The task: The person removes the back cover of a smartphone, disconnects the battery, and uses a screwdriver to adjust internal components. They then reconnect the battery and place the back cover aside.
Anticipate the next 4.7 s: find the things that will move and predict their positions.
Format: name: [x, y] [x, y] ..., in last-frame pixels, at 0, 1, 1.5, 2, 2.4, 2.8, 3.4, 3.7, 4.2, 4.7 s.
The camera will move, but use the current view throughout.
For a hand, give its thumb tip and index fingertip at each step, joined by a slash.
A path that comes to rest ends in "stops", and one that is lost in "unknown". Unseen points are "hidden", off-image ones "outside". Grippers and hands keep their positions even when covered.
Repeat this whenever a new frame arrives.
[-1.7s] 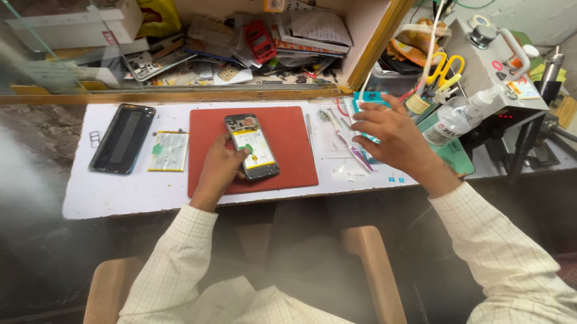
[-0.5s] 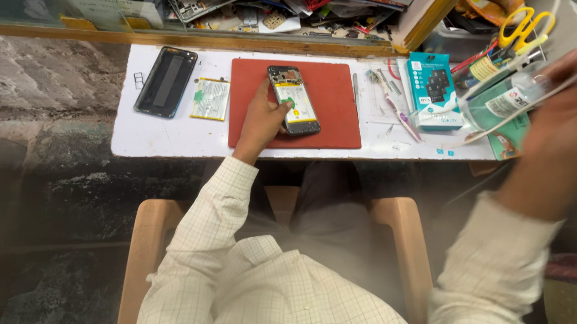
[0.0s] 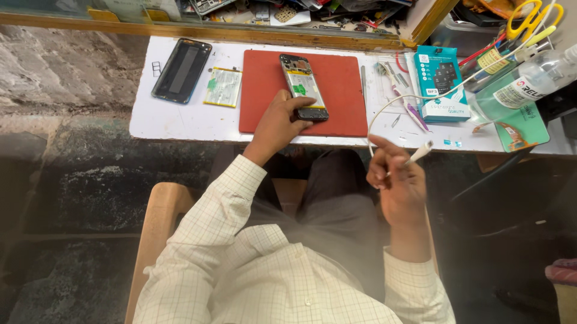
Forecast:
opened black smartphone: [304, 87] [301, 76] [300, 77] [300, 78] [299, 79] [300, 78] [299, 77] [297, 78] [300, 80] [297, 88]
white phone battery with yellow edges: [306, 90] [310, 75] [307, 75] [306, 75] [305, 76] [304, 76] [304, 75] [302, 76] [304, 78] [302, 88]
white charging cable: [371, 126] [384, 99] [377, 93] [377, 91] [377, 91] [376, 90] [382, 93] [382, 95] [377, 95] [384, 92]
left hand: [311, 126]/[313, 98] [313, 92]/[310, 79] [312, 94]/[311, 82] [312, 96]/[311, 84] [312, 96]/[311, 84] [312, 98]/[312, 86] [313, 97]/[312, 86] [312, 97]/[311, 85] [315, 98]/[313, 85] [309, 113]/[315, 103]
right hand: [396, 158]/[370, 141] [328, 105]/[333, 90] [322, 99]/[326, 91] [322, 98]/[327, 94] [322, 99]/[327, 94] [322, 97]/[327, 96] [320, 96]/[325, 97] [316, 100]/[321, 91] [320, 99]/[320, 91] [332, 99]/[339, 91]

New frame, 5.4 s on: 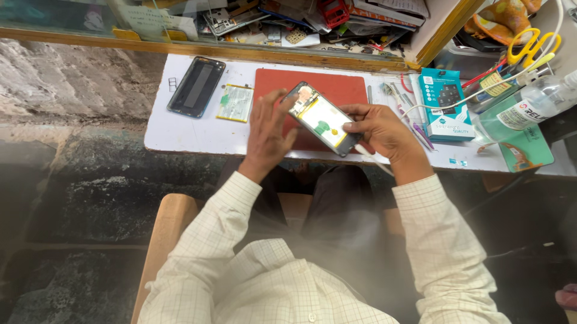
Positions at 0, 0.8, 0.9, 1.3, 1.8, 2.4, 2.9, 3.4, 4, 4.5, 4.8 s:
opened black smartphone: [321, 119] [332, 140] [331, 140] [324, 122] [320, 111] [319, 113] stops
white phone battery with yellow edges: [325, 121] [339, 141] [339, 140] [330, 120] hidden hidden [327, 116] stops
white charging cable: [408, 112] [413, 106] [414, 106] [423, 125] [424, 122] [423, 124] [418, 124] stops
left hand: [299, 129]/[298, 97] [302, 140]/[309, 124] [301, 138]/[307, 122] [295, 123]/[299, 114] [300, 117]/[297, 106] [299, 118]/[296, 110] [292, 124]/[299, 107] [297, 116]/[298, 108] [298, 110]/[297, 102] [298, 115]/[298, 107] [298, 121]/[302, 113]
right hand: [346, 126]/[337, 112] [357, 135]/[339, 121] [354, 131]/[339, 119] [346, 136]/[339, 115] [338, 121]/[340, 109] [338, 121]/[340, 110] [353, 120]/[342, 113] stops

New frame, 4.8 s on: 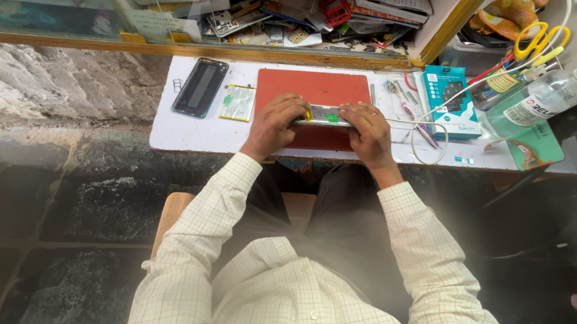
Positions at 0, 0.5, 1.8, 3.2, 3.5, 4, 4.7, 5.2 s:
opened black smartphone: [325, 115] [321, 113] [325, 105] [320, 125] stops
white phone battery with yellow edges: [329, 114] hidden hidden [325, 126] stops
white charging cable: [420, 123] [420, 123] [423, 122] [422, 135] [424, 135] [427, 134] [428, 136] [433, 136]
left hand: [301, 120]/[304, 113] [308, 115]/[306, 107] [309, 104]/[307, 93] [304, 146]/[301, 129] [304, 146]/[301, 128] [309, 148]/[302, 126] [354, 155]/[348, 118] [353, 152]/[349, 121]
right hand: [353, 122]/[342, 112] [341, 120]/[346, 111] [354, 114]/[356, 95] [363, 129]/[362, 121] [364, 130]/[363, 122] [365, 129]/[363, 122] [364, 130]/[364, 123] [367, 129]/[368, 123]

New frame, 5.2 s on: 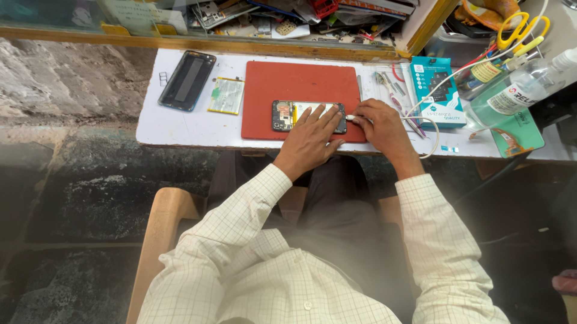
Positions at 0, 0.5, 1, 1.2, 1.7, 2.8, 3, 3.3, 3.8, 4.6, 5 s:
white charging cable: [415, 118] [414, 120] [423, 128] [404, 120] stops
left hand: [342, 142]/[338, 113] [340, 142]/[338, 114] [341, 142]/[338, 115] [340, 144]/[338, 119] [320, 171]/[331, 147] [287, 107]/[284, 108] [285, 107]/[283, 109] [283, 107]/[282, 109] [286, 108]/[282, 110] [287, 137]/[281, 95] [289, 135]/[285, 106]
right hand: [355, 120]/[356, 114] [356, 120]/[356, 115] [374, 120]/[372, 111] [379, 112]/[382, 99] [391, 188]/[396, 178] [370, 171]/[378, 164] [365, 168]/[372, 162] [365, 168]/[371, 162] [365, 166]/[371, 162] [321, 137]/[322, 121] [316, 137]/[317, 119]

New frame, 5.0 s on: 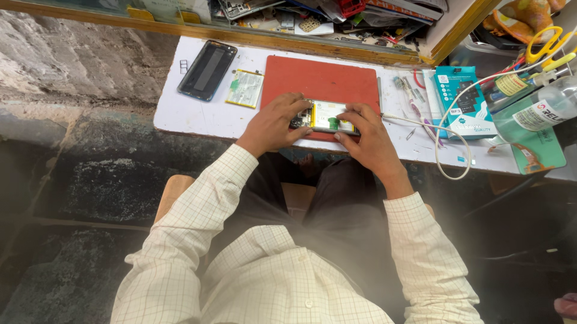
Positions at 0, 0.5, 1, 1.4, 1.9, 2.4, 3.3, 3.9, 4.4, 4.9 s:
opened black smartphone: [325, 116] [326, 116] [327, 114] [325, 115] [325, 114] [324, 114] [336, 84] [342, 72] stops
left hand: [310, 132]/[308, 103] [310, 130]/[306, 106] [310, 128]/[307, 105] [309, 129]/[307, 104] [309, 128]/[306, 98] [309, 128]/[305, 96] [312, 82]/[298, 60] [327, 93]/[323, 64] stops
right hand: [337, 137]/[339, 119] [338, 137]/[340, 121] [335, 133]/[339, 115] [332, 132]/[338, 112] [338, 128]/[339, 116] [333, 133]/[340, 125] [345, 101]/[344, 89] [345, 87]/[339, 75] stops

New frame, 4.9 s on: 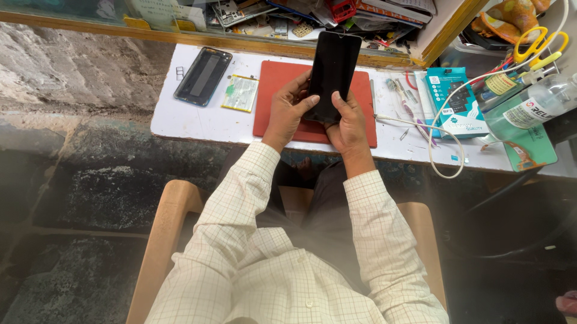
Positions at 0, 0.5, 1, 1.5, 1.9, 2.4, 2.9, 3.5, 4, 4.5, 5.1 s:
opened black smartphone: [333, 77] [325, 80] [317, 79] [305, 80] [294, 75] [293, 77] [298, 80] [301, 80] [304, 82] stops
white phone battery with yellow edges: hidden hidden hidden [322, 91] [335, 88] [411, 76] [407, 87] [409, 85] [410, 94] stops
left hand: [318, 98]/[313, 69] [327, 93]/[315, 71] [323, 91]/[316, 74] [303, 82]/[307, 76] [282, 76]/[305, 82] [280, 76]/[304, 79] [277, 78]/[306, 71] [278, 78]/[307, 69] [283, 78]/[307, 70] [284, 79]/[303, 76] [285, 80]/[305, 71]
right hand: [337, 92]/[330, 81] [332, 94]/[323, 79] [326, 98]/[318, 78] [327, 98]/[317, 87] [334, 97]/[332, 84] [411, 86]/[421, 67] [409, 100]/[406, 91] [399, 96]/[406, 92] [369, 96]/[376, 90] [329, 101]/[329, 88] [405, 100]/[424, 90]

